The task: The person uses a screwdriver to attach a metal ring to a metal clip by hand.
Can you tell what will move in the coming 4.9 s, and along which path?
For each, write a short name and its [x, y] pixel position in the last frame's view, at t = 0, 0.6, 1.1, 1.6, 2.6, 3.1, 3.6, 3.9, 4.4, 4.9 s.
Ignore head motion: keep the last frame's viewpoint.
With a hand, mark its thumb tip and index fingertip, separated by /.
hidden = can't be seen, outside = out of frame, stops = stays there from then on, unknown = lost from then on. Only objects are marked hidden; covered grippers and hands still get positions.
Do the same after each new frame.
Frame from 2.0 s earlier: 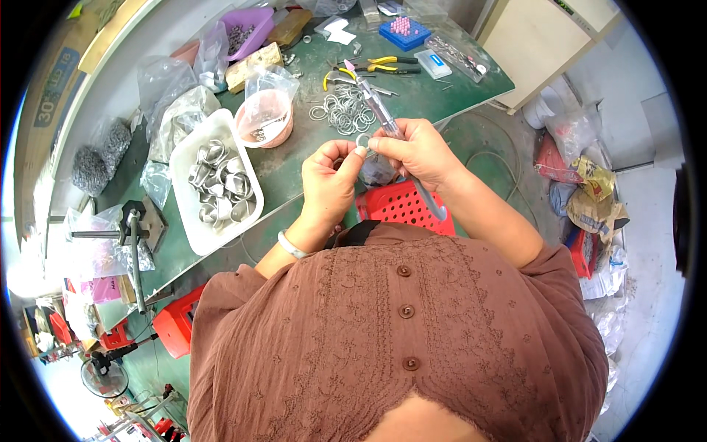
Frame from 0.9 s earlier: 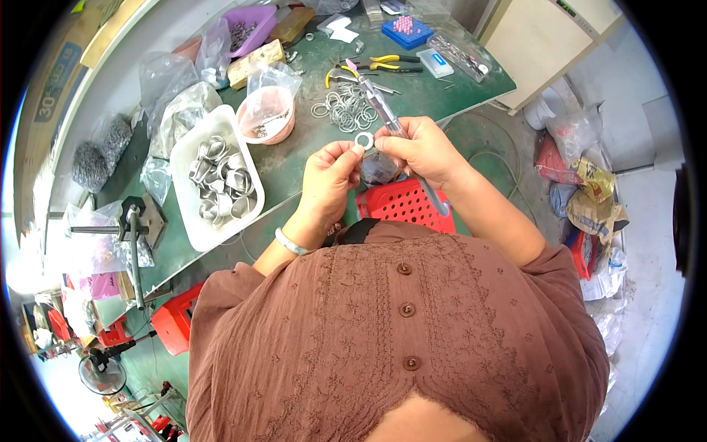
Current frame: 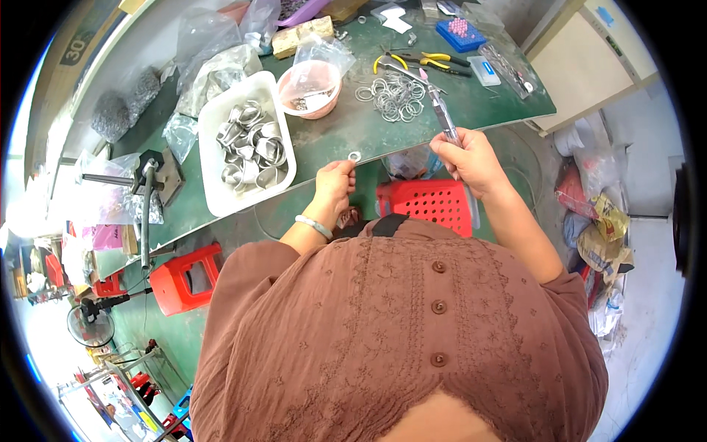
pen-shaped rotary grinder with pink tip: [442, 114] [431, 116] [420, 118] [435, 101] [342, 154] [330, 159] stops
small silver metal ring: hidden [342, 173] [392, 150] [408, 130] [295, 155] stops
left hand: [355, 159]/[352, 165] [332, 160]/[346, 163] [391, 153]/[398, 119] [407, 141]/[409, 143] [290, 157]/[293, 160] stops

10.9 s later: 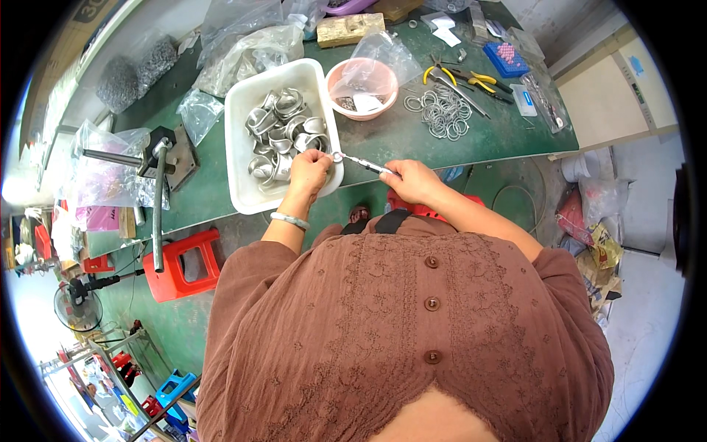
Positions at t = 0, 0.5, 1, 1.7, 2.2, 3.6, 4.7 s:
pen-shaped rotary grinder with pink tip: [374, 167] [375, 168] [375, 169] [374, 167] [377, 165] [462, 130] [379, 173]
small silver metal ring: [336, 157] [336, 157] [336, 158] [336, 157] [336, 157] [440, 156] [343, 161]
left hand: [332, 157]/[331, 162] [332, 158]/[330, 162] [331, 157]/[330, 162] [331, 156]/[330, 162] [331, 156]/[330, 162] [429, 154]/[430, 159] [337, 160]/[338, 167]
right hand: [383, 177]/[387, 176] [383, 178]/[388, 177] [382, 178]/[387, 177] [383, 177]/[388, 176] [383, 174]/[389, 174] [449, 160]/[450, 165] [387, 187]/[394, 194]

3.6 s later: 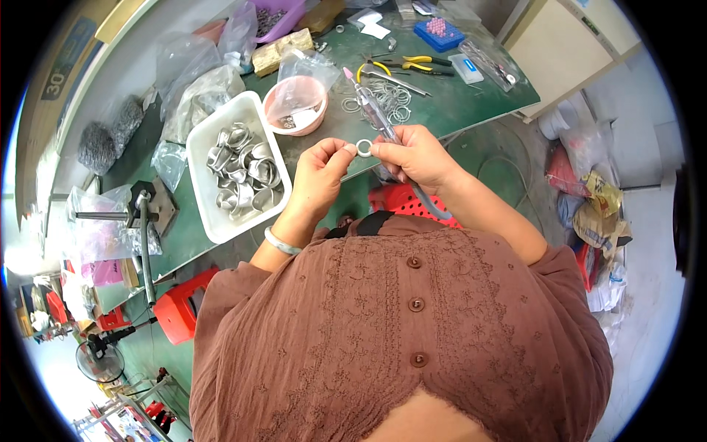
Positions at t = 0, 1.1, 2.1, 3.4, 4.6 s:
pen-shaped rotary grinder with pink tip: [378, 116] [329, 180] [329, 186] stops
small silver metal ring: [363, 147] [296, 177] stops
left hand: [352, 148]/[356, 153] [289, 177]/[292, 184] stops
right hand: [372, 149]/[377, 153] [338, 191]/[348, 196] stops

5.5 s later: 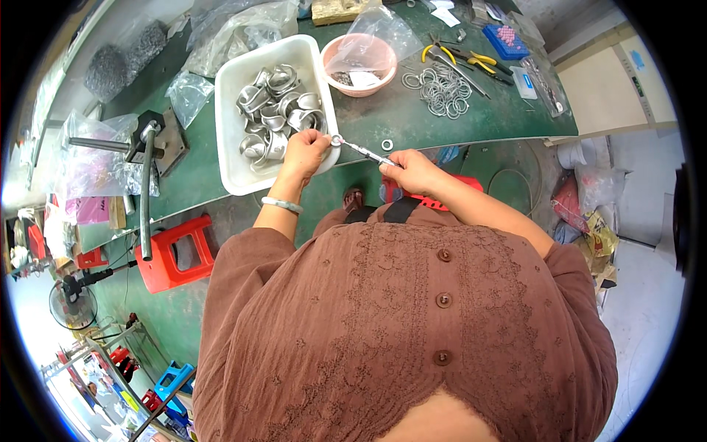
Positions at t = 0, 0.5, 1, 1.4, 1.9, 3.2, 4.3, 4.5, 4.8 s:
pen-shaped rotary grinder with pink tip: [376, 157] [375, 158] [375, 158] [375, 158] [375, 159] [477, 114] [511, 132] [517, 134] [506, 157]
small silver metal ring: [336, 140] [336, 140] [336, 140] [336, 140] [336, 140] [454, 140] [489, 150] [484, 137] [473, 115]
left hand: [330, 138]/[330, 145] [330, 136]/[331, 143] [330, 136]/[330, 142] [329, 137]/[330, 144] [329, 136]/[331, 143] [444, 133]/[443, 141] [483, 142]/[480, 148] [478, 130]/[476, 138] [465, 109]/[463, 117]
right hand: [381, 169]/[391, 176] [381, 169]/[389, 175] [381, 169]/[391, 178] [381, 169]/[390, 177] [380, 169]/[390, 177] [465, 147]/[463, 148] [500, 163]/[495, 161] [507, 165]/[503, 168] [513, 175]/[507, 182]

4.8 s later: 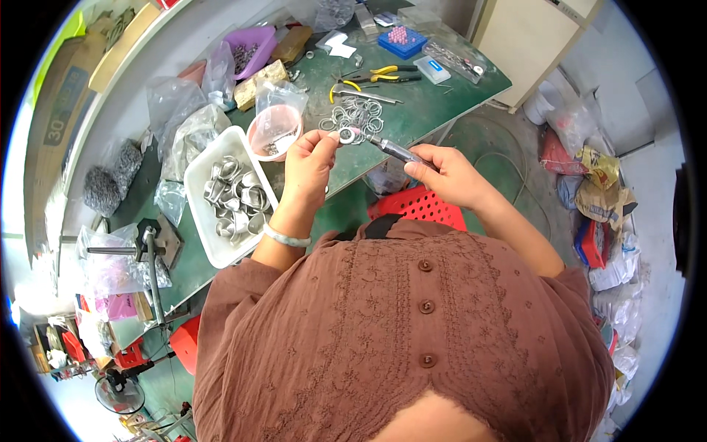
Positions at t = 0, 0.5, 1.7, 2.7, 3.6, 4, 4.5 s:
pen-shaped rotary grinder with pink tip: [398, 151] [396, 151] [393, 153] [392, 153] [393, 152] [393, 152] [419, 118]
right hand: [409, 164]/[414, 173] [409, 167]/[416, 171] [407, 169]/[416, 172] [406, 166]/[415, 171] [407, 166]/[417, 172] [408, 166]/[419, 172] [423, 140]/[425, 147]

